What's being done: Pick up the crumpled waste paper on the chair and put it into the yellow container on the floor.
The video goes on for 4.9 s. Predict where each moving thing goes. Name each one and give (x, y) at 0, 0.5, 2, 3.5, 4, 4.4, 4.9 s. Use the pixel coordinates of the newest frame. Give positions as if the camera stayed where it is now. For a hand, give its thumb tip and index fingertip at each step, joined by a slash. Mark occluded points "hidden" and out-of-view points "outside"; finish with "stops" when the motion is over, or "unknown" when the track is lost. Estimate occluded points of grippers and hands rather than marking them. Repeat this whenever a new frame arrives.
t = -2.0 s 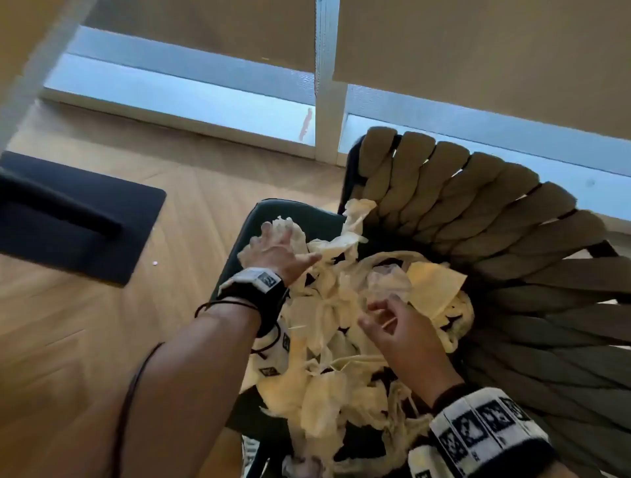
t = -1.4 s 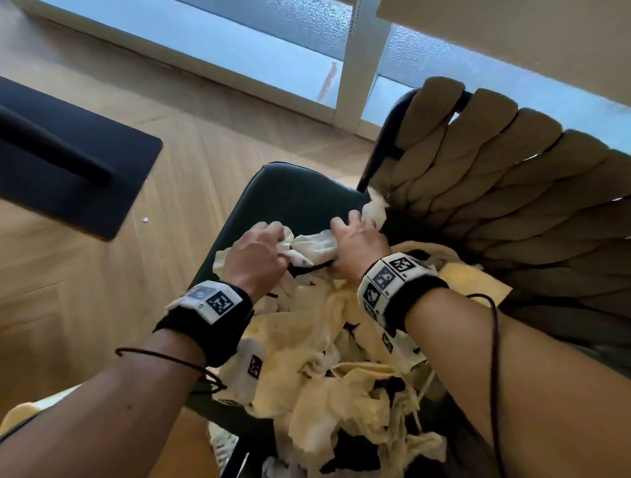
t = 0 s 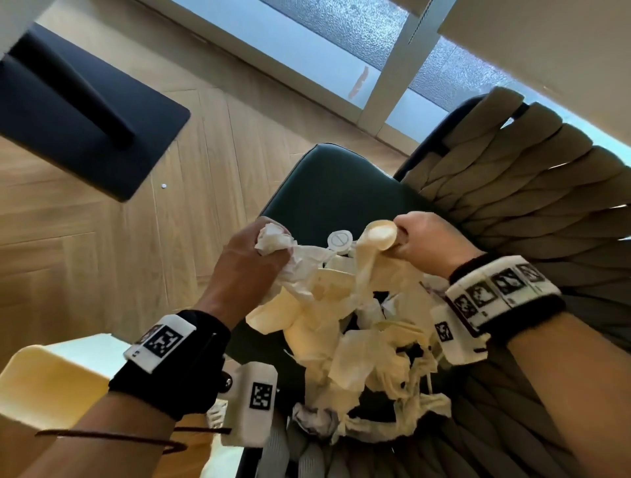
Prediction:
bunch of crumpled white paper with a cup: (330, 261) (143, 341) (87, 353) hidden hidden hidden hidden
bunch of crumpled white tissue strips: hidden hidden (310, 225) (310, 225) (310, 225) (316, 238) (320, 237)
left hand: (291, 238)/(294, 234) (123, 357)/(145, 304) (100, 360)/(96, 342) (12, 397)/(22, 396) (288, 250)/(303, 181) (314, 256)/(312, 253) (318, 221)/(327, 220)
right hand: (382, 244)/(391, 242) (158, 299)/(180, 295) (109, 302)/(90, 330) (58, 389)/(67, 399) (331, 248)/(332, 249) (319, 234)/(327, 196) (362, 215)/(360, 221)

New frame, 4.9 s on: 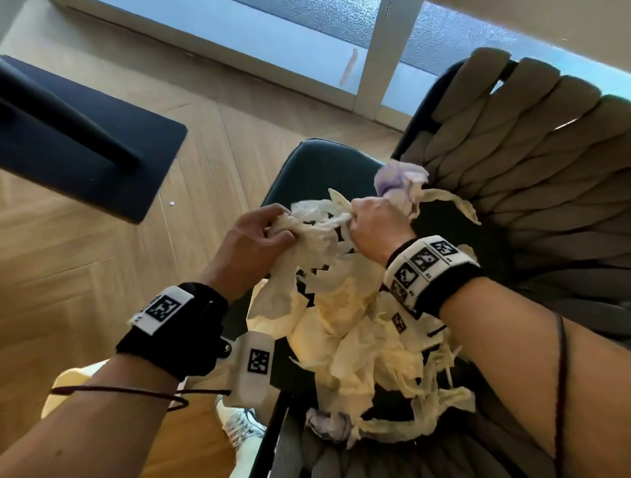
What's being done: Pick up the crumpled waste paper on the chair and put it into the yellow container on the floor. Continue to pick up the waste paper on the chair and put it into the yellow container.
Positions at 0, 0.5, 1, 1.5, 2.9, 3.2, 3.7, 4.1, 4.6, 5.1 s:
bunch of crumpled white tissue strips: (311, 239) (329, 256) (327, 253) (104, 357) hidden hidden hidden hidden hidden hidden
crumpled lilac paper: (400, 184) (400, 184) (386, 180) (94, 279) hidden hidden hidden hidden hidden hidden
white paper cup: (274, 313) (274, 313) (274, 313) (274, 313) (274, 313) (274, 313) (284, 291) (260, 291) (39, 412) (66, 432)
flattened beige paper piece: (340, 296) (340, 296) (340, 296) (340, 296) (340, 296) (340, 296) (338, 299) (328, 275) (45, 385) (88, 423)
left hand: (297, 226)/(306, 223) (349, 243)/(329, 209) (325, 225)/(310, 197) (70, 348)/(50, 330) (145, 340)/(154, 336) (284, 308)/(260, 295) (287, 280)/(283, 279) (260, 283)/(253, 264) (42, 406)/(47, 409) (71, 432)/(76, 428)
right hand: (349, 211)/(350, 217) (337, 235)/(323, 239) (375, 225)/(380, 188) (87, 329)/(97, 274) (137, 324)/(148, 324) (309, 274)/(306, 230) (348, 317)/(338, 282) (334, 282)/(331, 265) (57, 382)/(77, 368) (90, 437)/(109, 411)

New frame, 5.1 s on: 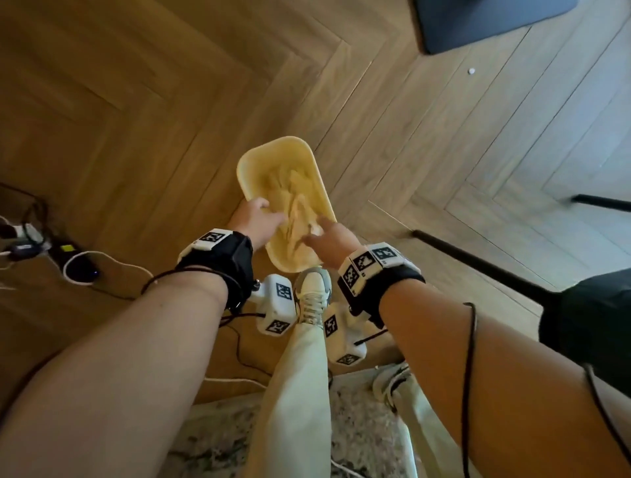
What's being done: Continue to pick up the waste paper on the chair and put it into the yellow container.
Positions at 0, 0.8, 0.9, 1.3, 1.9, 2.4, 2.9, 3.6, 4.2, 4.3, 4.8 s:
paper cup bunched with tissues: outside outside outside outside outside outside outside (288, 185) (519, 243) hidden hidden
left hand: (289, 212)/(278, 207) outside outside outside outside outside outside (284, 192)/(277, 184) outside outside outside
right hand: (301, 237)/(313, 224) outside outside outside outside outside outside (307, 208)/(311, 197) outside/(614, 260) outside outside

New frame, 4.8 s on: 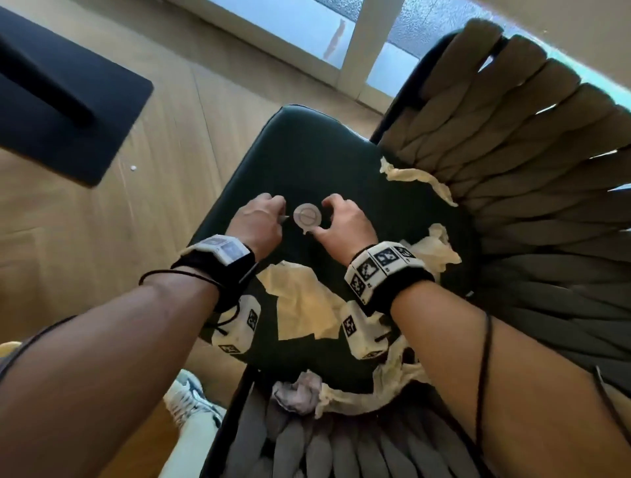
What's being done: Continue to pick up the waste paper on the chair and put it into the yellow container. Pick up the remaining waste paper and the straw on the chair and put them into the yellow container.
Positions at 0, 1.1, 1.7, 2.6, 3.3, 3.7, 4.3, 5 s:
small round white lid: (307, 216) hidden hidden hidden hidden hidden (157, 246) (157, 246)
clear plastic scrap: (282, 217) hidden (335, 202) hidden hidden hidden hidden hidden
flat white napkin: (301, 301) (307, 226) (357, 228) (366, 256) (354, 285) (321, 292) outside (21, 393)
short twisted paper strip: (419, 177) (419, 177) (419, 177) (435, 207) hidden hidden hidden hidden
crumpled white tissue: (434, 252) (434, 252) (434, 252) (434, 252) (399, 267) (417, 220) outside outside
left hand: (282, 217)/(282, 214) (307, 215)/(306, 179) (355, 209)/(351, 190) (367, 228)/(365, 217) (359, 251)/(362, 240) (327, 258)/(329, 243) outside (25, 386)/(31, 380)
right hand: (311, 228)/(322, 206) (313, 219)/(310, 215) (358, 205)/(352, 206) (444, 207)/(442, 215) (400, 292)/(409, 262) (418, 219)/(419, 205) outside (4, 405)/(45, 387)

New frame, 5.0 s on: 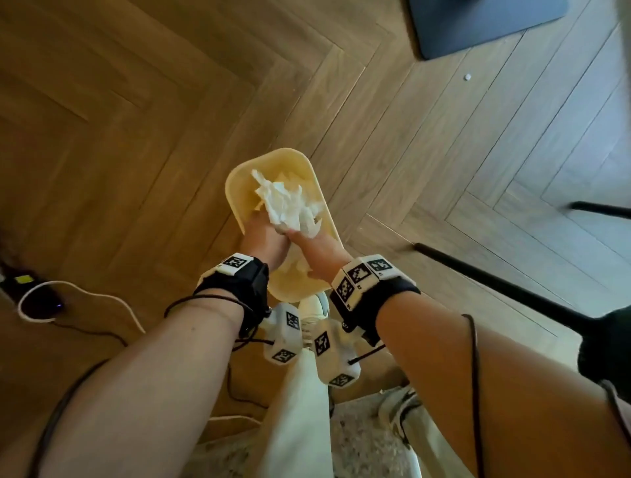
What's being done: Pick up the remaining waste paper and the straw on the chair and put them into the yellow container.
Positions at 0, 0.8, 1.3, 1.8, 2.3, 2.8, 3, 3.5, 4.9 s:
crumpled white tissue: (288, 204) (443, 263) hidden hidden hidden hidden hidden hidden hidden
left hand: (294, 218)/(294, 214) (581, 308)/(573, 304) outside outside outside outside outside outside outside
right hand: (282, 225)/(296, 232) (591, 322)/(556, 324) outside outside outside outside outside outside outside

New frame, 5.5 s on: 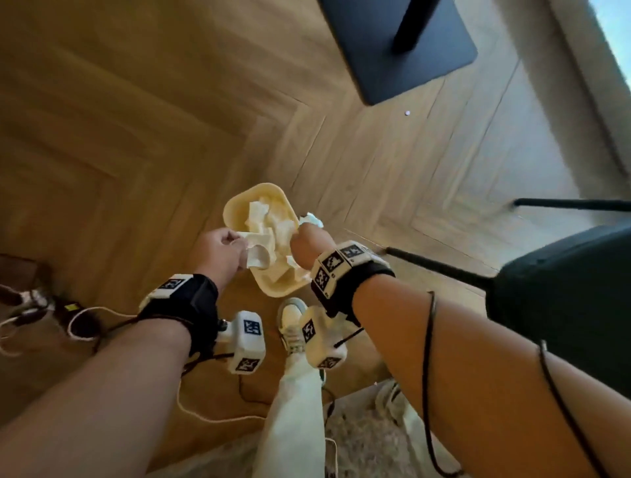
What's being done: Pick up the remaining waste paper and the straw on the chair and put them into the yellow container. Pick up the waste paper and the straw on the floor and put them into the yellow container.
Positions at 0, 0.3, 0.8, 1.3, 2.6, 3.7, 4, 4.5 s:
crushed paper cup: (256, 249) (258, 233) (271, 229) (271, 233) hidden hidden hidden hidden
long twisted tissue: (296, 258) (279, 241) (287, 235) (290, 249) (288, 243) (288, 243) (288, 243) hidden
white bent straw: (507, 409) (507, 409) (507, 409) (507, 409) (507, 409) (497, 378) (411, 288) hidden
small white paper wad: (311, 221) (311, 221) (311, 221) (311, 221) (314, 221) (411, 300) (383, 300) (265, 241)
left hand: (247, 241)/(248, 247) (253, 230)/(255, 231) (277, 236)/(277, 235) (286, 253)/(278, 240) (315, 222)/(302, 220) (412, 297)/(405, 299) (383, 297)/(380, 297) (268, 252)/(258, 230)
right hand: (302, 243)/(300, 246) (282, 243)/(281, 246) (290, 259)/(289, 260) (307, 267)/(298, 261) (413, 337)/(409, 339) (472, 364)/(478, 367) (410, 307)/(409, 310) (285, 256)/(287, 245)

